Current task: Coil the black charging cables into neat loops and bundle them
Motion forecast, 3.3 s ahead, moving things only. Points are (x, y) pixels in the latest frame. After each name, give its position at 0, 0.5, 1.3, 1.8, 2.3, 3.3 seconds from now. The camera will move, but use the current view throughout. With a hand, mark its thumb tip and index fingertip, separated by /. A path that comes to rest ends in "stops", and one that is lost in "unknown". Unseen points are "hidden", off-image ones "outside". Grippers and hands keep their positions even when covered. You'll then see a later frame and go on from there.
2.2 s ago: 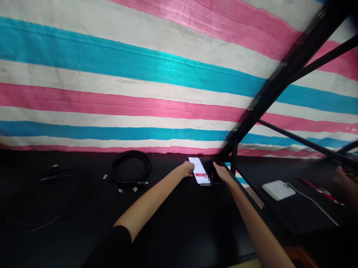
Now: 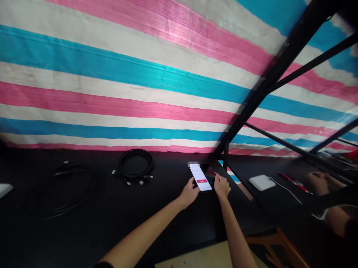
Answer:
black charging cable: (62, 191) (62, 191) (7, 232) (47, 243) (98, 238) outside
left hand: (201, 189)/(197, 177) (165, 203)/(171, 186) outside outside outside outside
right hand: (218, 175)/(216, 172) (228, 186)/(231, 183) (53, 249)/(84, 200) (100, 220)/(104, 210) (221, 216)/(219, 213) (162, 256)/outside

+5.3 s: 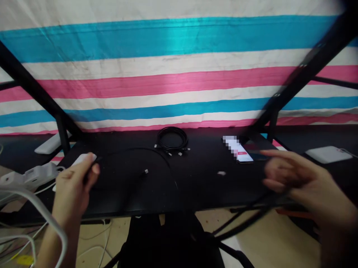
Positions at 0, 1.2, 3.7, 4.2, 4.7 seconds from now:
black charging cable: (182, 195) (125, 179) (161, 164) (144, 153) (143, 150)
left hand: (94, 158)/(95, 176) (81, 195)/(86, 216) unknown
right hand: (264, 180)/(262, 154) (124, 209)/(125, 201) (194, 173)/(183, 158) (165, 154)/(170, 155) (155, 147)/(140, 133)

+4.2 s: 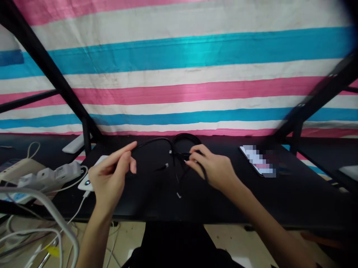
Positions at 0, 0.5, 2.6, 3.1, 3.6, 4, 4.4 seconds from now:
black charging cable: (171, 160) (174, 158) (231, 168) (252, 167) (244, 170) (219, 157) (179, 161)
left hand: (129, 153)/(134, 143) (195, 180)/(169, 132) unknown
right hand: (188, 162)/(191, 162) (184, 156)/(171, 141) (247, 168)/(245, 164) (269, 173)/(265, 173) (264, 172)/(261, 175) (249, 151)/(242, 155) (203, 155)/(200, 163)

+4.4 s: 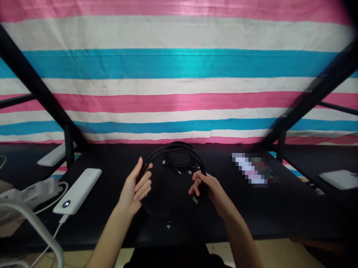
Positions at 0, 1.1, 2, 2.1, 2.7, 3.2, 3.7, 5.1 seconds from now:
black charging cable: (172, 179) (188, 195) (172, 165) (173, 166) (185, 166) (172, 165) (182, 149) (182, 154)
left hand: (144, 158)/(153, 167) (192, 186)/(187, 201) (154, 156)/(151, 171) (158, 158)/(154, 176) (163, 165)/(158, 182) (152, 158)/(150, 170) (171, 148)/(172, 146) (168, 161)/(174, 160)
right hand: (198, 171)/(195, 179) (190, 193)/(189, 194) (195, 168)/(197, 180) (193, 170)/(199, 188) (204, 174)/(211, 197) (190, 163)/(199, 180) (192, 145)/(195, 147) (185, 167)/(185, 164)

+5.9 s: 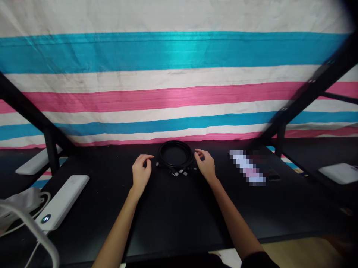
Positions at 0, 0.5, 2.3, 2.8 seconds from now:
right hand: (196, 153)/(195, 150) (201, 155)/(199, 153) (226, 153)/(231, 149) (209, 159)/(208, 156)

